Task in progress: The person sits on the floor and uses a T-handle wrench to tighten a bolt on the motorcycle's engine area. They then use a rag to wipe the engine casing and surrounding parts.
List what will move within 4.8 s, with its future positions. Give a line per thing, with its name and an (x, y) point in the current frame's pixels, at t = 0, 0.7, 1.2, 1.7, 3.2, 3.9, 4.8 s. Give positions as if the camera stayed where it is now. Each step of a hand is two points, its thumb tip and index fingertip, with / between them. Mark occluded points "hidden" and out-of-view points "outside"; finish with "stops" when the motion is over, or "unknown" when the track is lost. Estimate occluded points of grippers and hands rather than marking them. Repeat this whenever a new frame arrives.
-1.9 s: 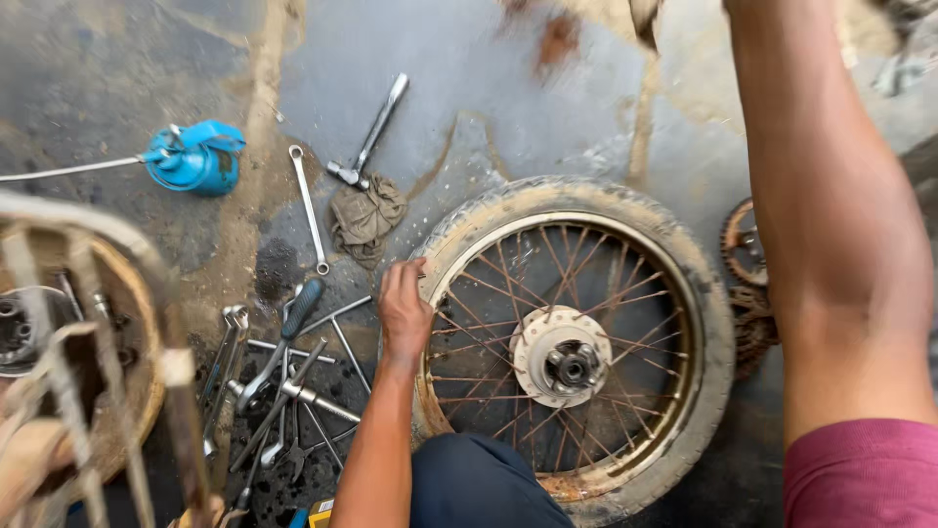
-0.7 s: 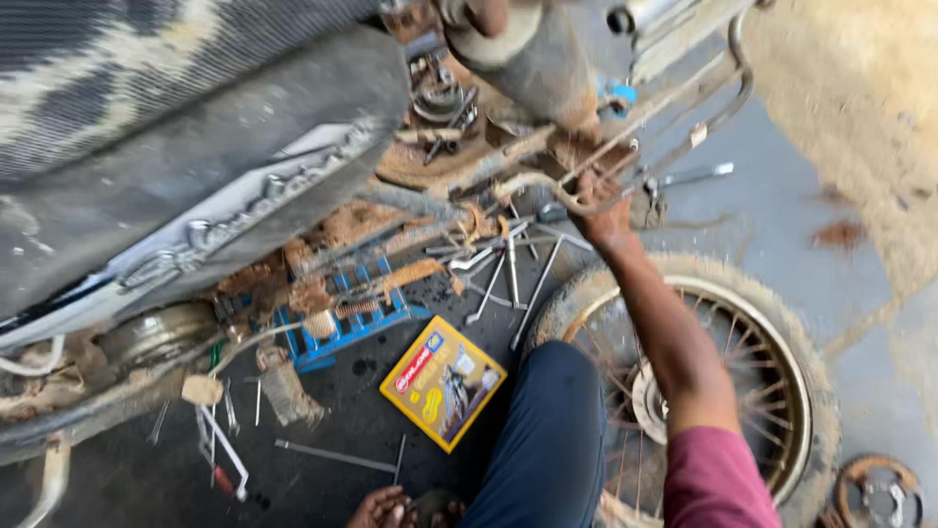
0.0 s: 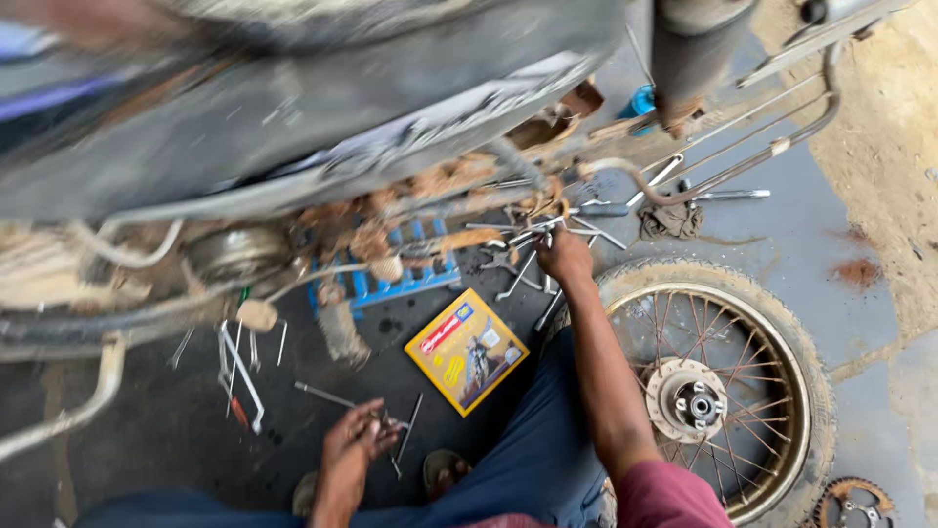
left hand: (375, 422)/(379, 406) (310, 396)/(308, 389) (326, 405)/(330, 405) (369, 417)/(362, 422) (357, 309)/(298, 295) (375, 315)/(337, 286) (302, 392)/(300, 380)
right hand: (536, 243)/(551, 235) (390, 378)/(401, 366) (373, 381)/(371, 357) (359, 422)/(359, 435) (579, 117)/(547, 118) (544, 312)/(550, 308) (396, 434)/(399, 412)

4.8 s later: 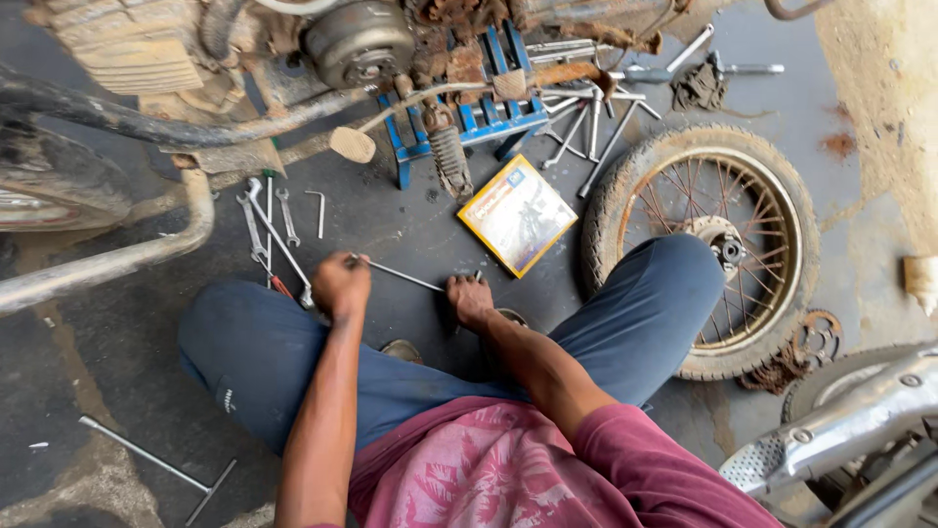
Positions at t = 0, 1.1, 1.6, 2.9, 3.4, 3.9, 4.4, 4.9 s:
slim T-handle socket wrench: (410, 277) (401, 272) (406, 255) (404, 243) (412, 253) (407, 244) (407, 248) (407, 256)
long steel T-handle socket wrench: (154, 459) (154, 459) (154, 459) (154, 459) (161, 447) (232, 451) (232, 371) (178, 282)
left hand: (366, 246)/(360, 235) (385, 250)/(385, 239) (381, 274)/(367, 267) (264, 420)/(238, 397) (224, 449)/(214, 474) (227, 453)/(228, 463) (258, 407)/(256, 402) (158, 313)/(161, 309)
right hand: (447, 295)/(447, 277) (427, 299)/(413, 294) (427, 295)/(428, 282) (419, 305)/(418, 283) (440, 310)/(441, 293) (429, 300)/(431, 292) (437, 285)/(440, 272) (434, 268)/(440, 267)

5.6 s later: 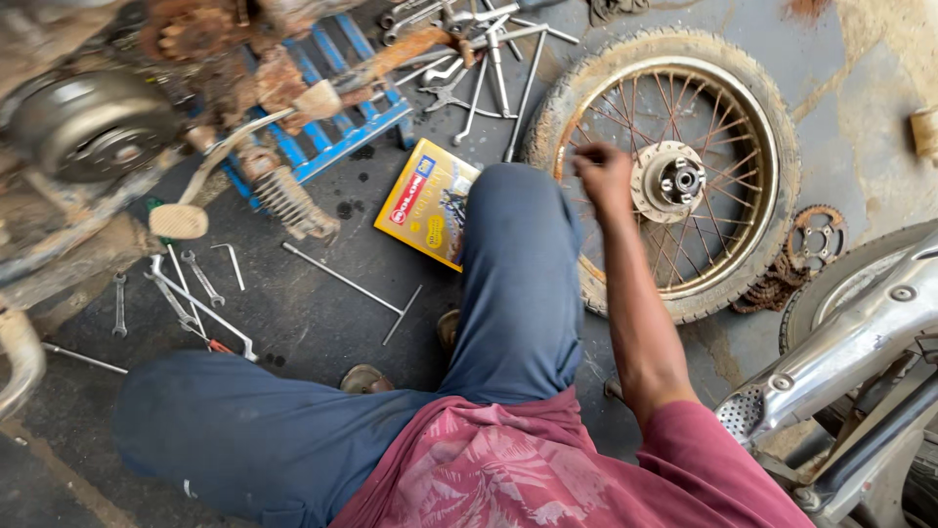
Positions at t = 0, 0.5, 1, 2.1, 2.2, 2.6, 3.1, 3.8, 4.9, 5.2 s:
left hand: (71, 418)/(28, 427) outside (4, 450)/outside (409, 323)/(341, 251) (406, 318)/(354, 241) (326, 354)/(259, 245) unknown
right hand: (575, 155)/(575, 147) (515, 211)/(532, 170) (512, 207)/(532, 173) (431, 278)/(424, 200) (391, 303)/(360, 228) (320, 355)/(268, 235) unknown

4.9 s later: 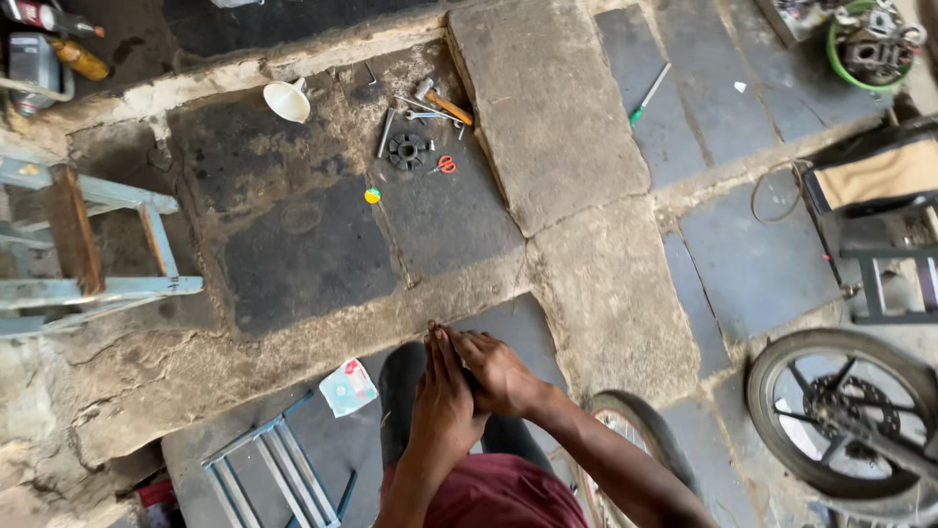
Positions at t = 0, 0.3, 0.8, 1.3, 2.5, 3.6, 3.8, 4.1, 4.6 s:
T-handle wrench with thick socket: (428, 110) (428, 110) (423, 113) (446, 172) outside outside outside outside outside
left hand: (490, 404)/(443, 333) (469, 244)/(430, 215) (460, 225)/(445, 232) (403, 217)/(397, 219) outside outside outside outside outside
right hand: (457, 389)/(446, 321) (438, 218)/(434, 206) (431, 133)/(434, 113) (459, 190)/(454, 179) outside outside outside outside outside

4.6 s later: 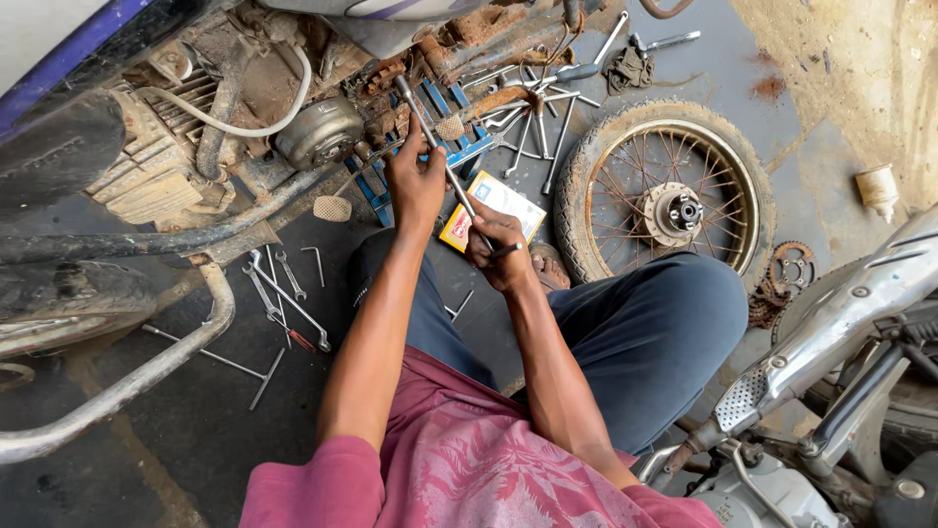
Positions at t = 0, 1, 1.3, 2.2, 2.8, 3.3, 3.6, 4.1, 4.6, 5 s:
left hand: (443, 148)/(414, 104) (311, 189)/(300, 187) (322, 186)/(316, 180) (444, 228)/(434, 216) (473, 224)/(482, 228) (496, 225)/(489, 236) (475, 218)/(503, 240) (449, 215)/(479, 236) (480, 212)/(480, 204) (477, 208)/(481, 200)
right hand: (477, 218)/(459, 192) (468, 228)/(453, 203) (462, 224)/(447, 198) (475, 225)/(443, 201) (473, 199)/(469, 188) (521, 155)/(515, 142) (544, 174)/(530, 158) (489, 267)/(519, 205) (499, 262)/(530, 227) (521, 250)/(463, 246)

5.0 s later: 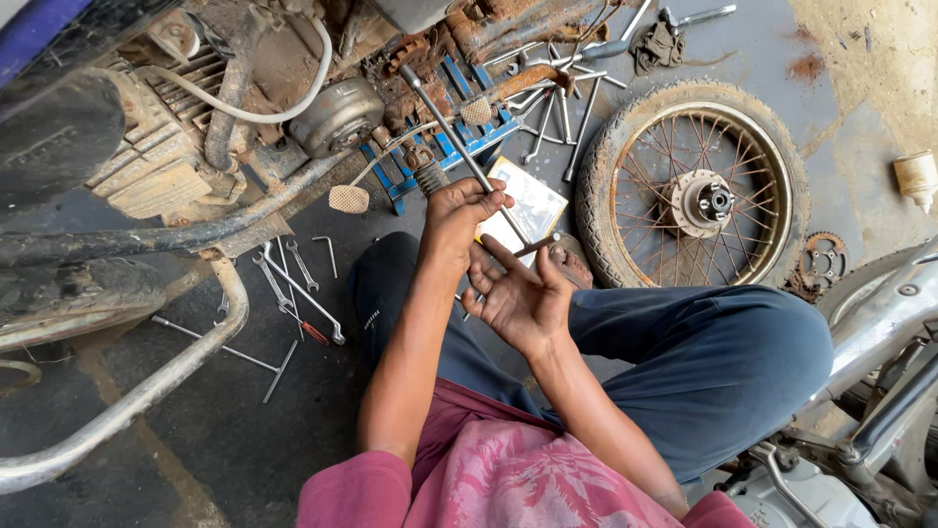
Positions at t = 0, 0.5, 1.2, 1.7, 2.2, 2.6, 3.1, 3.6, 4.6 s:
T-handle wrench with thick socket: (465, 154) (459, 156) (453, 157) (457, 160) (455, 154) (447, 157) (442, 154) (445, 153) (503, 242)
left hand: (499, 197)/(503, 188) (494, 196)/(497, 184) (479, 204)/(481, 183) (489, 199)/(488, 183) (481, 195)/(478, 190) (468, 199)/(468, 185) (468, 184)/(466, 177) (469, 175)/(468, 173) (505, 273)/(512, 259)
right hand: (549, 245)/(486, 240) (551, 266)/(553, 242) (478, 262)/(484, 230) (514, 278)/(495, 235) (459, 168)/(454, 167) (439, 164)/(459, 156) (425, 136)/(434, 125) (421, 126)/(433, 128) (501, 126)/(498, 135)

